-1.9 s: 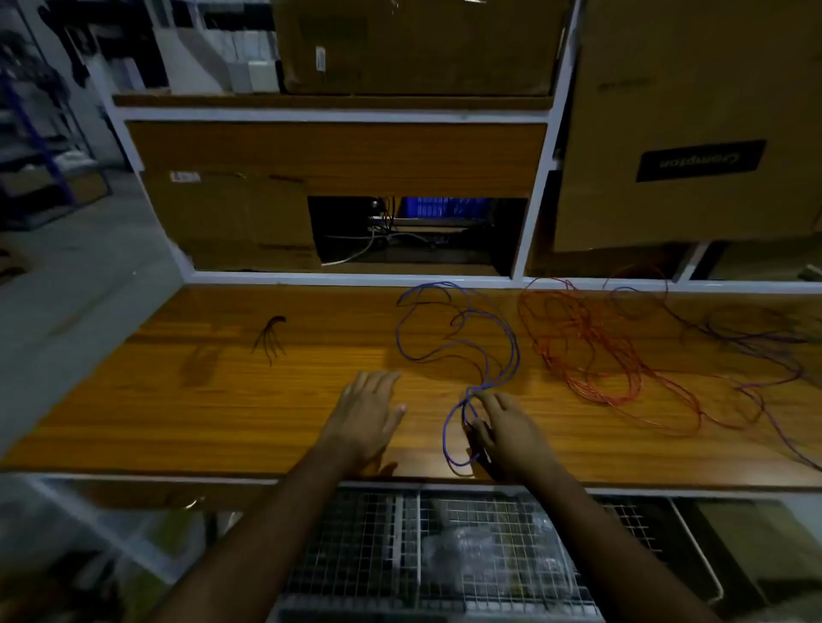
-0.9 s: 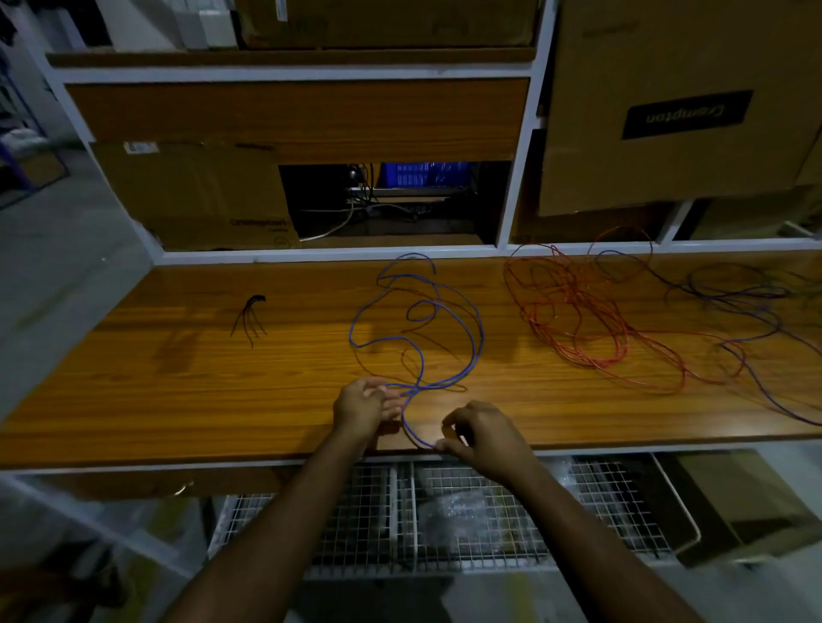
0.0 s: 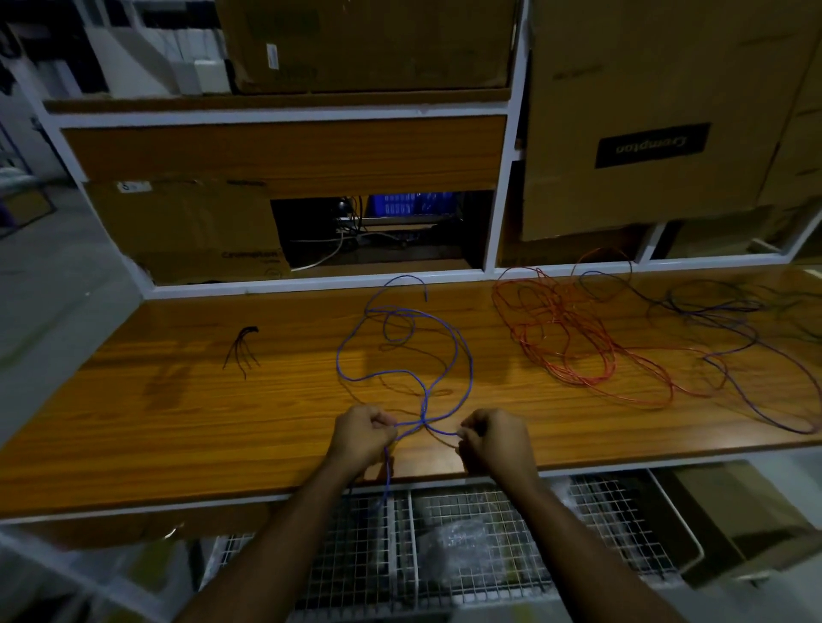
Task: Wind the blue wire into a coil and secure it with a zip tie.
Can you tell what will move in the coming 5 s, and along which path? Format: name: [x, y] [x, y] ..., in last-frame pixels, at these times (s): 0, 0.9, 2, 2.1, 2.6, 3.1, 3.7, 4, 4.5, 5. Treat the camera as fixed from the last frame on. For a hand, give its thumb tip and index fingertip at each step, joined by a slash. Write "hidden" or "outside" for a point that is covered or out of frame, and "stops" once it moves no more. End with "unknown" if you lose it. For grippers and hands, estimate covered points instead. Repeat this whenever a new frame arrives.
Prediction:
blue wire: [411, 374] [396, 369] [393, 382] [394, 390] [410, 397] [417, 334] [418, 338] [429, 333] [420, 329] [429, 287]
left hand: [391, 432]/[393, 427] [362, 422]/[373, 419] [359, 306]/[376, 294] [366, 304]/[383, 296] [353, 287]/[355, 303] [269, 196]/[254, 211] [376, 210]/[386, 233] [369, 189]/[371, 209] [355, 186]/[355, 214] [341, 187]/[343, 207]
right hand: [463, 430]/[465, 433] [460, 293]/[457, 296] [412, 317]/[434, 266] [387, 318]/[386, 278] [388, 275]/[387, 285] [465, 354]/[457, 353] [407, 228]/[387, 213] [429, 172]/[410, 188] [437, 188]/[416, 212] [427, 322]/[419, 313]

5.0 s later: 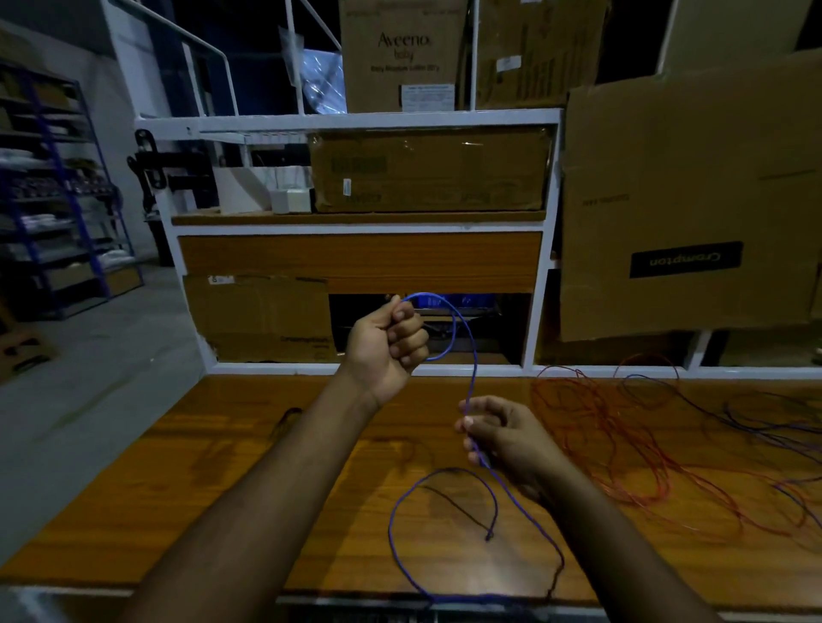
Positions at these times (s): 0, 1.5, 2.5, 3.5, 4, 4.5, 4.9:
blue wire: [469, 392] [457, 356] [446, 374] [443, 340] [442, 349] [440, 373] [456, 395]
left hand: [396, 302]/[397, 320] [397, 302]/[391, 322] [407, 303]/[416, 327] [379, 281]/[380, 306] [384, 290]/[389, 317] [405, 300]/[431, 319] [422, 309]/[419, 341]
right hand: [465, 424]/[458, 414] [490, 345]/[471, 356] [439, 334]/[417, 310] [482, 383]/[473, 404] [447, 442]/[439, 437] [430, 342]/[415, 318] [440, 311]/[452, 299]

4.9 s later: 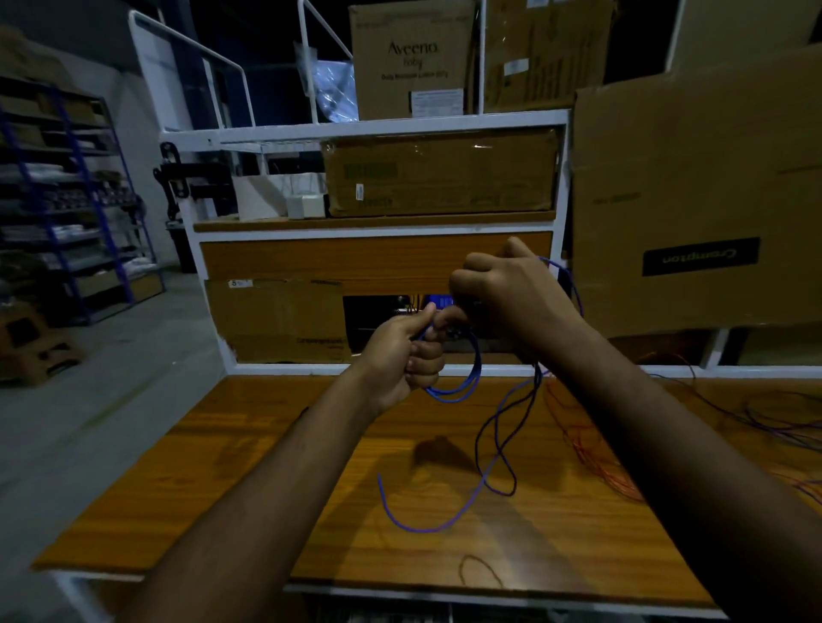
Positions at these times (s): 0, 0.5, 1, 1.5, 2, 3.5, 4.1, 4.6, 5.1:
blue wire: [465, 388] [444, 356] [421, 345] [429, 349] [423, 317] [391, 334] [388, 323] [388, 329] [387, 339]
left hand: [432, 307]/[429, 336] [407, 292]/[400, 318] [381, 292]/[370, 314] [380, 289]/[373, 311] [393, 281]/[386, 303] [348, 277]/[349, 298] [336, 264]/[335, 288] [336, 273]/[334, 297] [339, 285]/[336, 309]
right hand: [449, 308]/[461, 297] [486, 313]/[482, 299] [564, 292]/[554, 281] [498, 370]/[519, 348] [429, 387]/[414, 368] [536, 453]/[521, 428] [412, 480]/[404, 450] [439, 446]/[409, 423] [450, 452]/[440, 432]

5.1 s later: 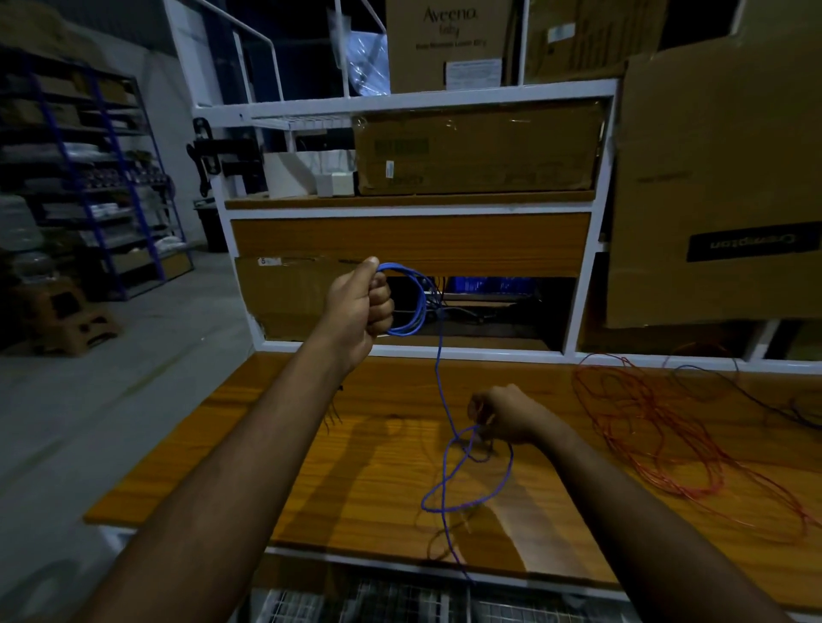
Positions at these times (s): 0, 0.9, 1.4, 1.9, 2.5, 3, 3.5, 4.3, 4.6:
blue wire: [420, 319] [439, 299] [447, 295] [465, 304] [504, 338] [466, 306] [450, 297] [457, 299] [465, 310]
left hand: [374, 262]/[372, 287] [388, 239]/[385, 263] [390, 238]/[391, 261] [418, 251]/[418, 277] [457, 265]/[461, 299] [415, 255]/[414, 281] [398, 251]/[399, 275] [403, 258]/[410, 282] [417, 265]/[425, 291]
right hand: [479, 435]/[469, 414] [505, 452]/[488, 421] [441, 438]/[424, 432] [435, 409]/[415, 403] [510, 254]/[527, 263] [551, 314]/[549, 296] [542, 373]/[528, 375] [517, 368]/[506, 365] [475, 388]/[453, 382]

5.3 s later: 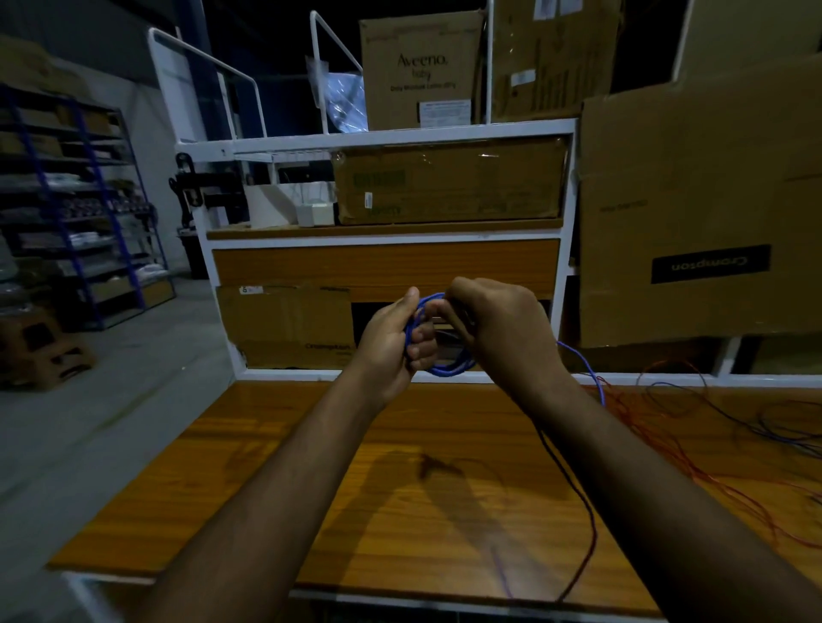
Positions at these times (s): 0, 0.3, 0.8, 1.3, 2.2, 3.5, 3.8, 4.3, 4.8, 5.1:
blue wire: [444, 349] [455, 363] [424, 340] [416, 333] [352, 343] [434, 372] [441, 381] [441, 380] [411, 377] [406, 376]
left hand: [415, 292]/[431, 320] [419, 295]/[422, 329] [382, 287]/[376, 313] [377, 282]/[371, 309] [318, 294]/[308, 320] [401, 328]/[402, 360] [447, 354]/[438, 370] [452, 382]/[433, 375] [408, 390]/[391, 382] [399, 385]/[384, 382]
right hand: [438, 301]/[449, 308] [442, 299]/[458, 291] [465, 358]/[469, 345] [424, 375]/[435, 354] [438, 334]/[436, 343] [470, 362]/[460, 373] [467, 366]/[457, 372] [459, 370]/[452, 376] [505, 339]/[488, 337] [541, 355]/[528, 341]

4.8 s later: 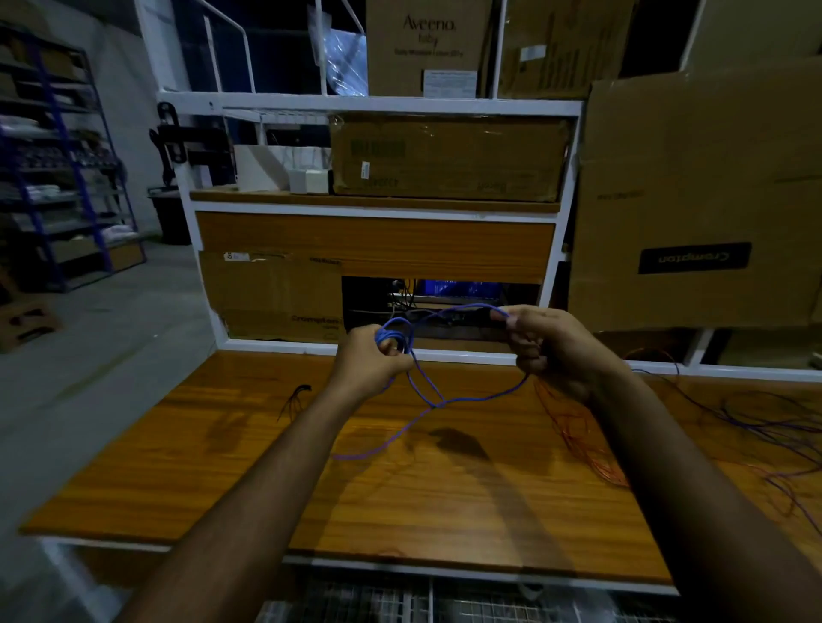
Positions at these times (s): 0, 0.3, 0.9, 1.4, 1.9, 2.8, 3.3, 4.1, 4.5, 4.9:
blue wire: [411, 352] [404, 351] [392, 349] [437, 353] [439, 338] [411, 311] [429, 326] [438, 351] [420, 348] [435, 382]
left hand: [406, 364]/[390, 356] [397, 359]/[382, 356] [404, 353]/[387, 351] [413, 304]/[412, 330] [413, 289]/[415, 318] [363, 272]/[370, 293] [394, 293]/[400, 320] [400, 306]/[401, 332] [377, 314]/[384, 335] [402, 342]/[410, 366]
right hand: [509, 318]/[490, 315] [539, 336]/[527, 322] [547, 365]/[531, 341] [452, 349]/[447, 330] [452, 333]/[458, 345] [488, 422]/[477, 410] [433, 384]/[394, 373] [482, 337]/[464, 355] [475, 453]/[480, 458] [450, 426]/[407, 421]

